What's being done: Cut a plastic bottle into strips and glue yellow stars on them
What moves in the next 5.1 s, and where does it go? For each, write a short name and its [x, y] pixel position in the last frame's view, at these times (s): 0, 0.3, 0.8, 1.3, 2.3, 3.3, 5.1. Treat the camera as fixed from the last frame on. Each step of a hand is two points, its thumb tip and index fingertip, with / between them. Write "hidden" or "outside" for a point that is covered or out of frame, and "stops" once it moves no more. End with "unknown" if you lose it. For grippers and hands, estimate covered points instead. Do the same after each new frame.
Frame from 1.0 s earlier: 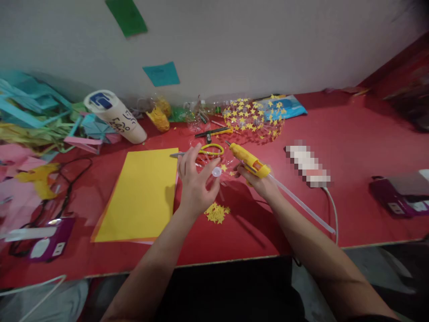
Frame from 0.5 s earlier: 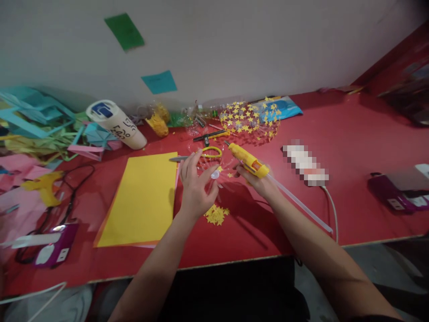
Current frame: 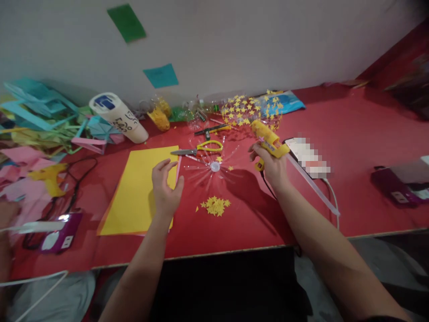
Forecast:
yellow hot glue gun: [269, 139] [272, 136] [271, 134] [265, 139] hidden [230, 186] [244, 173]
small yellow paper star: hidden hidden hidden hidden [220, 185] [193, 170] [209, 180]
left hand: [180, 175]/[178, 165] [200, 199]/[202, 200] [212, 206]/[214, 203] [221, 208]/[224, 203] [216, 183]/[213, 185] [193, 173]/[192, 173] [207, 182]/[207, 185]

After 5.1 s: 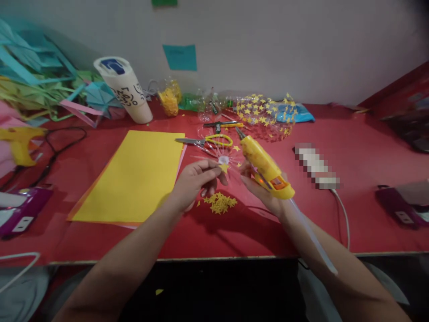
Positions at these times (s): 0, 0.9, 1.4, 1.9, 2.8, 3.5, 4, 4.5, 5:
yellow hot glue gun: [265, 166] [270, 172] [293, 145] [290, 142] [279, 147] [259, 160] [258, 158] stops
small yellow paper star: [225, 167] [237, 183] [259, 154] [256, 152] [249, 158] [241, 165] stops
left hand: [223, 170]/[221, 173] [231, 183]/[231, 186] [239, 178]/[243, 177] [211, 178]/[223, 174] [237, 157]/[234, 151] [238, 159]/[238, 161] stops
right hand: [236, 174]/[236, 172] [236, 180]/[240, 181] [264, 153]/[269, 156] [265, 151]/[267, 153] [258, 153]/[262, 158] [246, 162]/[249, 165] [244, 162]/[251, 166] stops

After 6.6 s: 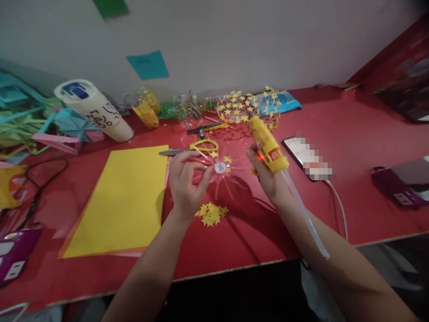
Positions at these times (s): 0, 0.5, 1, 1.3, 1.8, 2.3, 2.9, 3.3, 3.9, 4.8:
yellow hot glue gun: [267, 144] [274, 137] [271, 135] [266, 138] hidden hidden [257, 146] [250, 151] [259, 144] [256, 147]
clear plastic bottle top cut into strips: [220, 167] [220, 167] [220, 167] [220, 167] [217, 166] [207, 171] [204, 172] [200, 174] stops
small yellow paper star: [228, 159] [228, 159] [228, 159] [228, 159] [225, 169] [208, 167] [190, 165] [186, 159] [181, 162] [181, 162]
left hand: [209, 167]/[206, 168] [187, 162]/[189, 173] [183, 167]/[182, 173] [197, 187]/[187, 192] [203, 186]/[204, 182] [175, 167]/[174, 161] [176, 165]/[175, 159] [167, 164]/[165, 157] [164, 165]/[163, 161] [213, 216]/[211, 220]
right hand: [246, 150]/[250, 152] [253, 142]/[257, 146] [254, 141]/[257, 143] [251, 143]/[250, 141] unknown

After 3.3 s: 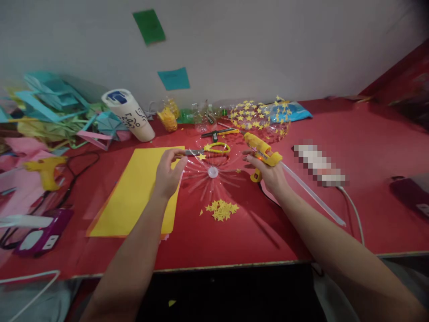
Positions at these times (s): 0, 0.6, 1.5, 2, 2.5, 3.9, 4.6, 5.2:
yellow hot glue gun: [262, 150] [271, 144] [268, 147] [267, 146] hidden [263, 177] [240, 190] [239, 189]
small yellow paper star: hidden hidden hidden hidden [229, 189] [211, 181] [200, 170] [201, 171]
left hand: [185, 159]/[184, 153] [184, 158]/[184, 154] [223, 211]/[222, 216] [227, 215]/[224, 219] [227, 191]/[231, 196] [207, 184]/[209, 192] [199, 174]/[201, 179] [199, 174]/[202, 179]
right hand: [246, 156]/[245, 153] [254, 149]/[251, 158] [251, 150]/[251, 162] [251, 151]/[248, 160] unknown

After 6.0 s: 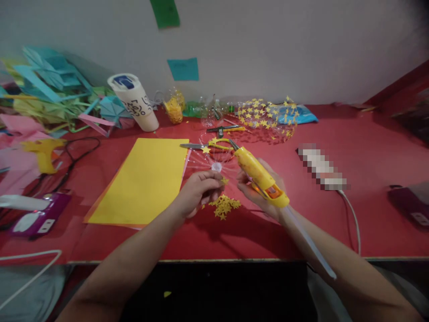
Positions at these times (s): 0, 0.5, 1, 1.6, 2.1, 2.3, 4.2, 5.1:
yellow hot glue gun: [260, 177] [252, 190] [270, 168] [249, 149] [238, 152] [237, 151] [275, 138] [279, 141]
small yellow paper star: [224, 181] [230, 186] [243, 169] [232, 157] [225, 160] [224, 160] hidden hidden
left hand: [222, 183]/[220, 185] [226, 188]/[222, 193] [223, 176]/[222, 181] [223, 159]/[220, 158] [222, 159]/[222, 157] [222, 159]/[222, 159] [210, 157]/[208, 158] [224, 181]/[223, 169]
right hand: [238, 180]/[238, 180] [235, 187]/[231, 186] [245, 171]/[249, 174] [236, 157]/[240, 158] [224, 159]/[232, 163] [225, 158]/[232, 162] [258, 145]/[256, 144] [261, 146]/[260, 148]

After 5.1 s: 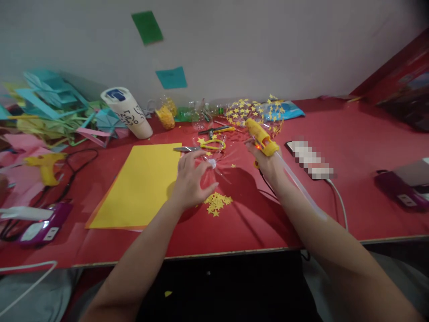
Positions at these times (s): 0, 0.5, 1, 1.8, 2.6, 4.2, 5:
yellow hot glue gun: [261, 138] [250, 144] [253, 141] hidden [243, 160] [250, 164] [235, 176]
small yellow paper star: hidden hidden hidden [227, 183] hidden [198, 162] [198, 161]
left hand: [214, 179]/[211, 168] [201, 170]/[202, 171] [229, 200]/[224, 205] [222, 180]/[223, 185] [225, 189]/[225, 191] [198, 166]/[199, 175] [196, 165]/[200, 171]
right hand: [245, 144]/[246, 146] [237, 151]/[242, 154] [240, 146]/[245, 152] unknown

